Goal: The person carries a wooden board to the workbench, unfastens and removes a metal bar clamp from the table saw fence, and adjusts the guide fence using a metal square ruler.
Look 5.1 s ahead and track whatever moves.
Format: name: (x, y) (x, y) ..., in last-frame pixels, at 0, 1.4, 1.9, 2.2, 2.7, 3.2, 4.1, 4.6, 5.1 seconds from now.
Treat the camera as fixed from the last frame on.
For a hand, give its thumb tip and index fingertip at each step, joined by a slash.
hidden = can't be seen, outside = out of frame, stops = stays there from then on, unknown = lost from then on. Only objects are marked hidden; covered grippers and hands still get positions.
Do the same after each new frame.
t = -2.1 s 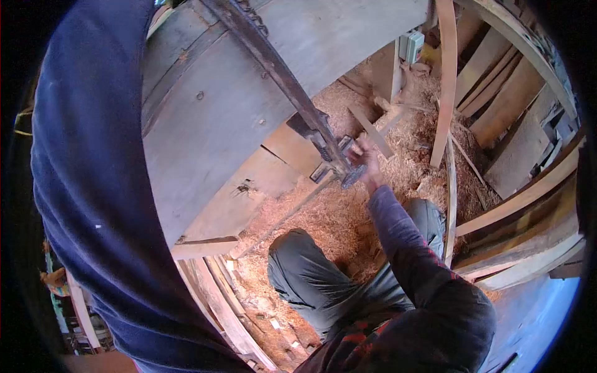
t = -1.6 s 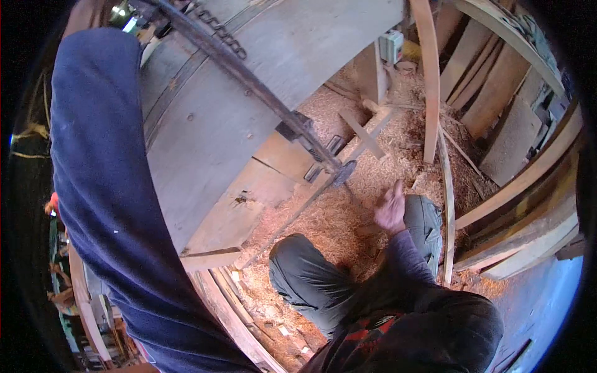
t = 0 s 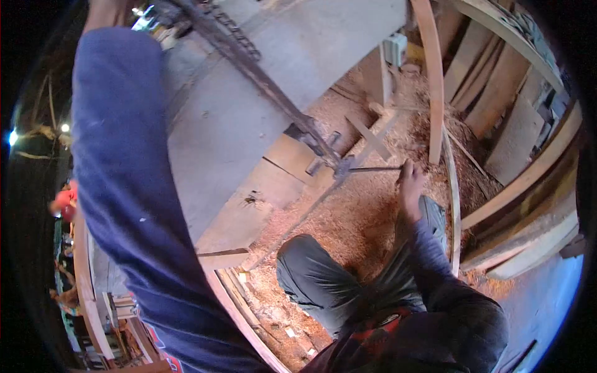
metal crank handle rod: (375, 169) (327, 214) (328, 200) (329, 193) (329, 183) (363, 162) (292, 190) hidden hidden
right hand: (407, 161)/(401, 173) (370, 189)/(366, 186) unknown

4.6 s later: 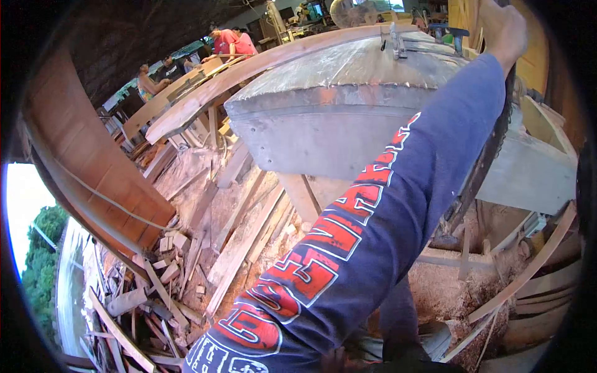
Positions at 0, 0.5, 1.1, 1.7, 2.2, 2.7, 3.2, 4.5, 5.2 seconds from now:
metal crank handle rod: hidden hidden hidden (422, 246) (462, 248) (452, 233) (452, 233) hidden hidden
right hand: (407, 230)/(400, 237) (413, 265)/(410, 267) (423, 288)/(420, 289) (443, 278)/(443, 283) (475, 245)/(476, 248) (446, 290)/(447, 294) (483, 303)/(487, 312) (137, 126)/(142, 126) (173, 154)/(176, 158)

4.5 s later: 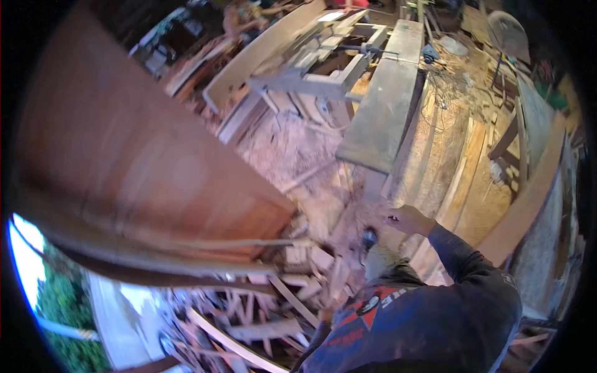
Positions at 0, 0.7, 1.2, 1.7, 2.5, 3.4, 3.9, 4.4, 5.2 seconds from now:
long brown wooden board: (534, 196) (534, 196) (534, 196) (534, 196) (534, 196) (517, 178) (525, 147) stops
metal square ruler: hidden hidden (291, 60) (293, 68) (362, 108) (418, 143) (467, 141) (485, 214) (521, 252)
left hand: (333, 302)/(333, 303) (302, 103)/(300, 103) (287, 67)/(281, 69) (297, 72)/(288, 76) (349, 123)/(350, 117) (402, 151)/(402, 151) (441, 138)/(448, 136) (469, 213)/(475, 209) (514, 256)/(517, 246)
right hand: (386, 223)/(392, 221) (375, 210)/(373, 210) (350, 205)/(355, 212) (341, 217)/(348, 222) (420, 318)/(415, 310) (455, 202)/(451, 203) (461, 185)/(454, 190) (471, 257)/(464, 253) (474, 358)/(472, 354)

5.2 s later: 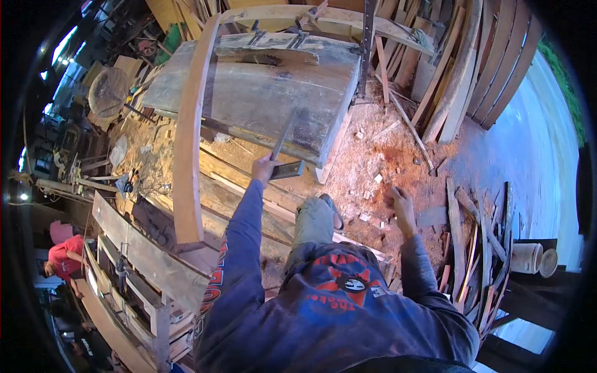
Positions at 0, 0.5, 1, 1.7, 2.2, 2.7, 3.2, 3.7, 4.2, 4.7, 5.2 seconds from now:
metal square ruler: (279, 147) (265, 96) (264, 89) (266, 86) (257, 77) (255, 89) (257, 82) stops
left hand: (282, 161)/(273, 152) (262, 112)/(254, 99) (263, 102)/(256, 92) (280, 82)/(273, 72) (267, 72)/(265, 66) (275, 76)/(273, 74) (282, 68)/(274, 64) (281, 64)/(271, 65) (282, 67)/(273, 62) stops
right hand: (392, 187)/(388, 189) (393, 165)/(399, 167) (381, 109)/(378, 107) (333, 47)/(334, 49) (263, 45)/(262, 43) (257, 53)/(258, 54) (244, 55)/(244, 54) (236, 51)/(227, 50) (234, 53)/(225, 49) (232, 52)/(225, 45) (232, 60)/(231, 60)

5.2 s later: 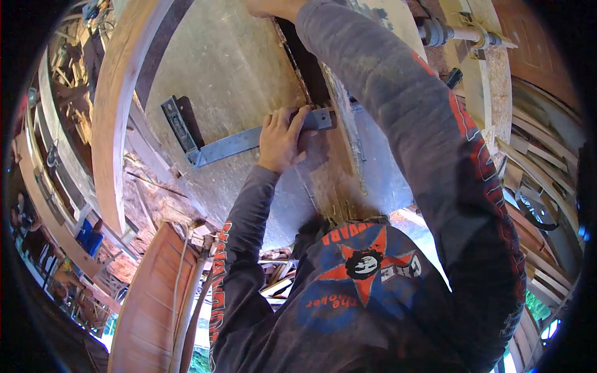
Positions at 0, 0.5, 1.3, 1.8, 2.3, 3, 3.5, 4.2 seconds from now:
right hand: outside outside (295, 66)/(299, 54) (285, 42)/(288, 34) (271, 23)/(263, 9) (276, 33)/(271, 20) (282, 43)/(290, 38) (279, 37)/(285, 35)

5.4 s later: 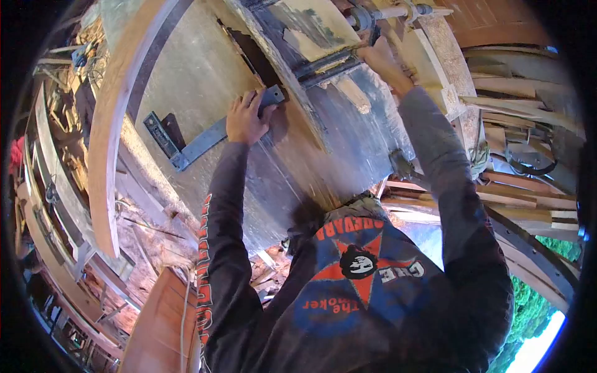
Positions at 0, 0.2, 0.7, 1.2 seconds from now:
right hand: (361, 53)/(363, 44) (372, 49)/(359, 40) (365, 45)/(354, 37) outside

